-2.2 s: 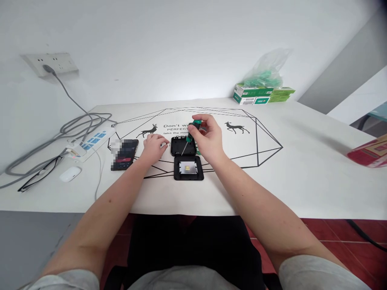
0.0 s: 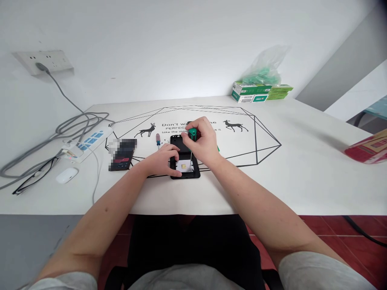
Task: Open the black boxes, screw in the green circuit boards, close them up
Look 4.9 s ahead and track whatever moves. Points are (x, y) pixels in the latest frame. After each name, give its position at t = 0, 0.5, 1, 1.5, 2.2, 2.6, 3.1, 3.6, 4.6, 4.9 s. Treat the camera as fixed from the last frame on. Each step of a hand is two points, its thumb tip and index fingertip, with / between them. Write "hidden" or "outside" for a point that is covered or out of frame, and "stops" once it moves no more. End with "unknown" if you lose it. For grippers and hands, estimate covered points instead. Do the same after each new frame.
green and black screwdriver: (192, 139) (193, 139) (191, 140) (196, 143) (198, 144) (194, 145) stops
left hand: (180, 176)/(176, 165) (180, 175)/(176, 165) (180, 176)/(176, 164) (180, 176)/(176, 164) (180, 176)/(175, 165) (180, 176)/(175, 165) (180, 176)/(176, 164) (180, 176)/(176, 165) (181, 172)/(178, 162) (181, 167)/(177, 161)
right hand: (186, 133)/(187, 132) (186, 133)/(187, 132) (186, 134)/(186, 132) (187, 136)/(190, 135) (202, 137)/(195, 135) (197, 131)/(190, 136) (198, 126)/(188, 134) (194, 129)/(186, 133) (192, 128)/(187, 131) (193, 128)/(188, 130)

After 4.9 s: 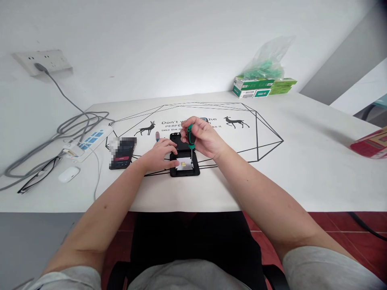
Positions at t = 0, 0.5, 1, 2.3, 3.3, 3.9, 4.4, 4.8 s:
green and black screwdriver: (191, 139) (191, 141) (191, 140) (188, 137) (194, 121) (228, 127) (221, 130) (217, 129)
left hand: (180, 164)/(176, 159) (179, 163)/(175, 159) (179, 163)/(176, 159) (179, 162)/(176, 159) (169, 144)/(169, 147) (165, 143)/(167, 140) (185, 172)/(183, 161) (182, 171)/(181, 164)
right hand: (190, 125)/(186, 127) (189, 130)/(187, 129) (188, 127)/(180, 124) (186, 123)/(182, 123) (199, 111)/(203, 106) (229, 115)/(231, 119) (215, 120)/(217, 122) (215, 133)/(218, 127)

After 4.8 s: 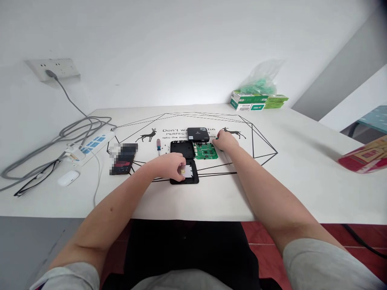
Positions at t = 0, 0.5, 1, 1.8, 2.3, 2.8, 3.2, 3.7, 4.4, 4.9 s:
silver metal plate with yellow pad: (185, 172) (189, 162) (207, 167) stops
green circuit board: (206, 151) (206, 151) (206, 151) (200, 150) (200, 137) (177, 149) (178, 148) (180, 147) stops
left hand: (182, 179)/(181, 172) (186, 168)/(187, 161) (181, 160)/(180, 154) (176, 154)/(174, 144) (177, 155)/(173, 142) (177, 156)/(174, 142) (177, 155)/(175, 142) (177, 156)/(175, 144) stops
right hand: (214, 142)/(216, 137) (188, 160)/(191, 160) (208, 165)/(211, 163) (209, 161)/(209, 160) (207, 135)/(208, 137) (184, 152)/(180, 154) (184, 152)/(180, 152) (181, 153)/(187, 148) (185, 155)/(191, 149) (185, 155)/(192, 151)

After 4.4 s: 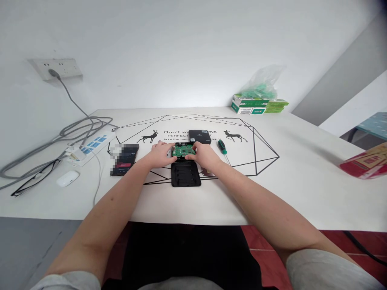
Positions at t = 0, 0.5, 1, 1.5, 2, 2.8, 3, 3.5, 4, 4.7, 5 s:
green and black screwdriver: (223, 148) (223, 148) (223, 148) (223, 148) (223, 148) (223, 148) (223, 148) (223, 148) (221, 145) (204, 128) (202, 130)
silver metal plate with yellow pad: (206, 172) (206, 172) (206, 172) (208, 171) (205, 170) (183, 174) stops
left hand: (176, 158)/(176, 146) (176, 158)/(176, 147) (177, 158)/(177, 149) (173, 179)/(168, 165) (175, 176)/(168, 165) (176, 175)/(169, 165) (177, 172)/(168, 164) (163, 151)/(163, 153) (168, 154)/(169, 156) (181, 146)/(176, 153) (182, 146)/(176, 152)
right hand: (186, 157)/(192, 151) (186, 157)/(193, 153) (188, 154)/(192, 153) (211, 181)/(211, 170) (211, 177)/(205, 167) (184, 181)/(186, 175) (183, 183)/(184, 175) (189, 179)/(189, 170) (215, 148)/(220, 146) (200, 127)/(213, 111) (197, 130)/(210, 110)

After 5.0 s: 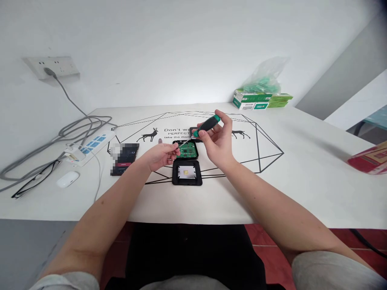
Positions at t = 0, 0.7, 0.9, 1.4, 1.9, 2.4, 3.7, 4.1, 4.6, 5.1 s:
green and black screwdriver: (204, 127) (205, 128) (205, 129) (192, 139) (187, 144) stops
left hand: (183, 144)/(177, 151) (184, 145)/(178, 152) (185, 155)/(181, 155) (184, 165)/(183, 167) (181, 167)/(179, 170) (178, 167)/(180, 170) (177, 168)/(175, 151) (176, 174)/(177, 150) stops
right hand: (198, 127)/(212, 106) (200, 127)/(212, 107) (199, 129)/(212, 107) (190, 145)/(194, 119) (186, 149)/(183, 129) (184, 151)/(179, 132) (191, 146)/(181, 138) (189, 146)/(184, 135) (184, 149)/(185, 135) (188, 145)/(184, 135)

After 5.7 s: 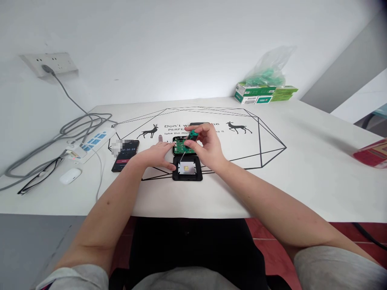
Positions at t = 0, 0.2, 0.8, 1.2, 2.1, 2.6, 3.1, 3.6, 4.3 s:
right hand: (185, 142)/(195, 134) (186, 141)/(188, 131) (191, 137)/(185, 128) (185, 142)/(195, 134) (190, 136)/(184, 130) (185, 141)/(191, 135) (186, 141)/(185, 131) (188, 140)/(189, 132) (185, 143)/(185, 134)

